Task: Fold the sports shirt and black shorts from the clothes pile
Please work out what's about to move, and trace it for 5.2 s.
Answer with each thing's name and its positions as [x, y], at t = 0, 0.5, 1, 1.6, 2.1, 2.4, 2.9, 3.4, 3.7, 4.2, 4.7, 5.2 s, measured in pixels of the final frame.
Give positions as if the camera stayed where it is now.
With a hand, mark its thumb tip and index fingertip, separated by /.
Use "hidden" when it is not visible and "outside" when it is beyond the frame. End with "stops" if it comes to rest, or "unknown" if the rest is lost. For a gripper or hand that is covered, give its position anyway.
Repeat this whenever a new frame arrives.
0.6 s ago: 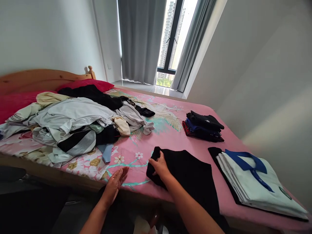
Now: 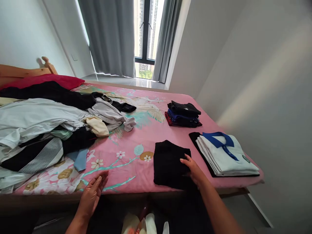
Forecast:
black shorts with white CHINA print: [172, 164] [175, 164] [176, 165] [176, 162] [178, 163] [177, 164] [178, 161] [175, 157] [161, 165] [161, 170] [163, 181] [182, 182]
left hand: [102, 176]/[105, 172] [106, 176]/[107, 172] [119, 174]/[117, 170] [175, 172]/[173, 157] [175, 172]/[172, 157] [190, 193]/[192, 168] [188, 171]/[188, 163] [161, 146]/[170, 150] [143, 162]/[149, 161] [163, 191]/[160, 189] [165, 210]/[163, 202] [180, 208]/[180, 192]
right hand: [180, 159]/[180, 153] [188, 163]/[189, 158] [192, 163]/[192, 159] [180, 159]/[182, 151] [200, 167]/[198, 164] [197, 177]/[196, 176] [198, 167]/[195, 169] [197, 161]/[192, 157] [188, 164]/[187, 162] [182, 180]/[176, 181] [183, 179]/[170, 178] [199, 170]/[189, 166]

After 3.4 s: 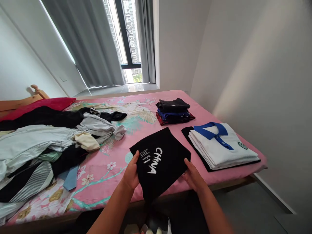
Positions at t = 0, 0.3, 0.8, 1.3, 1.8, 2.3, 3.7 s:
black shorts with white CHINA print: [160, 161] [150, 171] [149, 176] [149, 188] [163, 188] [168, 156] [172, 167]
left hand: [141, 153]/[153, 155] [129, 171]/[137, 169] [150, 199]/[150, 197] [150, 221]/[151, 212] [155, 220]/[162, 200] [167, 188]/[167, 172] [137, 157]/[137, 157]
right hand: [184, 160]/[181, 157] [176, 165]/[178, 162] [170, 183]/[167, 185] [170, 182]/[158, 183] [182, 171]/[171, 169] [190, 152]/[182, 147] [187, 157]/[177, 156]

